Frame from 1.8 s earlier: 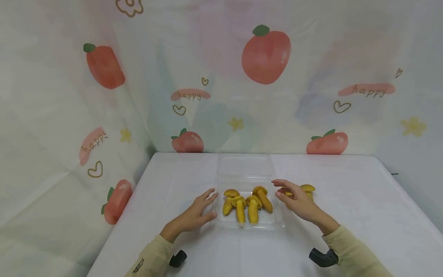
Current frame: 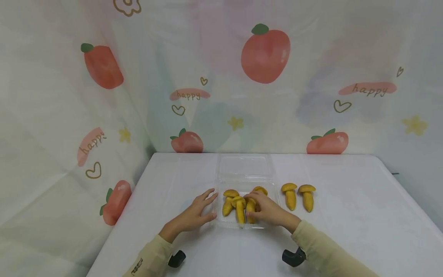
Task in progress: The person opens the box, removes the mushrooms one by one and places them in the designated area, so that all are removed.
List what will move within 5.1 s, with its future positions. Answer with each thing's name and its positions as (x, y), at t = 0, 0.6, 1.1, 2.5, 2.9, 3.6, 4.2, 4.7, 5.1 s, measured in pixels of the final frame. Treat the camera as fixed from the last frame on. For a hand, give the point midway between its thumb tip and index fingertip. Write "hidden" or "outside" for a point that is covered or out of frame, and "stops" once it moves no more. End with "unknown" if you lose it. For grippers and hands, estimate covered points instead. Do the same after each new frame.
yellow toy mushroom: (251, 209) (252, 205) (253, 198) (265, 188) (278, 187) (307, 183) (301, 227) (301, 227) (304, 236)
right hand: (253, 205) (255, 201) (256, 195) (271, 183) (283, 181) (311, 179) (311, 190) (312, 226) (310, 233)

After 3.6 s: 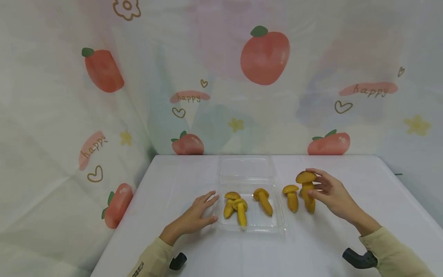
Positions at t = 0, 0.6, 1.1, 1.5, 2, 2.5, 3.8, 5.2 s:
yellow toy mushroom: (307, 185) (302, 230) (302, 230) (305, 239) (305, 247) (311, 234) (332, 201) (330, 199)
right hand: (312, 181) (312, 192) (314, 228) (312, 235) (311, 239) (316, 229) (335, 193) (336, 191)

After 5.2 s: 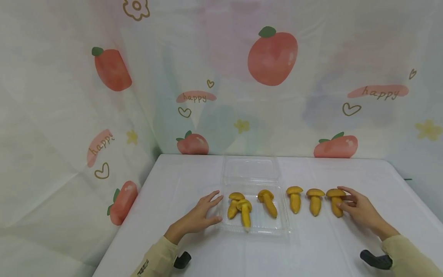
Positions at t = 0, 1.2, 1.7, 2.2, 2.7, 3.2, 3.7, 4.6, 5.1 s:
right hand: (343, 195) (357, 192) (345, 188) (324, 190) (310, 189) (302, 187) (292, 188) (273, 194) (271, 199)

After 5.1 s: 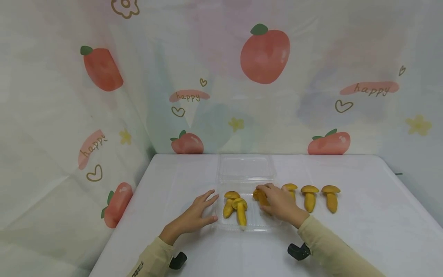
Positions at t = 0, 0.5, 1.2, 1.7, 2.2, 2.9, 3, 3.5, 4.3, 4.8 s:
yellow toy mushroom: (262, 199) (264, 203) (265, 197) (267, 193) (266, 188) (278, 189) (280, 189) (293, 190) (319, 186) (330, 185)
right hand: (266, 197) (267, 201) (268, 192) (276, 187) (273, 182) (283, 182) (285, 182) (298, 184) (324, 181) (335, 179)

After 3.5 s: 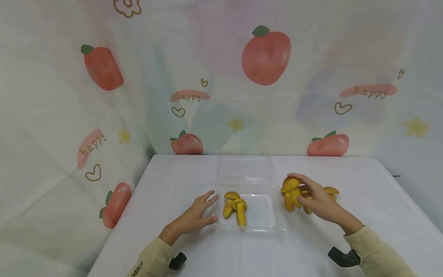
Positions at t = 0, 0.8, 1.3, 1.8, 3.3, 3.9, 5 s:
yellow toy mushroom: (293, 191) (319, 187) (331, 186) (341, 184) (355, 197) (351, 199) (352, 199)
right hand: (299, 185) (324, 182) (335, 180) (346, 179) (360, 191) (359, 193) (361, 190)

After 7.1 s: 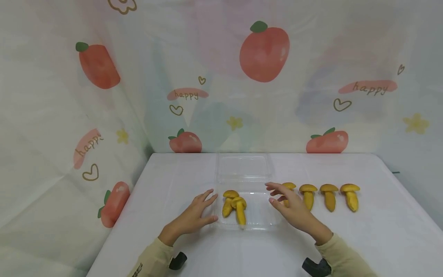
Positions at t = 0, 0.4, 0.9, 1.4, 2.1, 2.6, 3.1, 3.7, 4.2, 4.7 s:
yellow toy mushroom: (239, 211) (239, 211) (239, 211) (240, 211) (240, 210) (241, 209) (253, 196) (263, 192) (281, 191) (300, 188)
right hand: (274, 191) (257, 199) (248, 205) (245, 207) (243, 208) (245, 207) (259, 193) (269, 189) (287, 188) (304, 184)

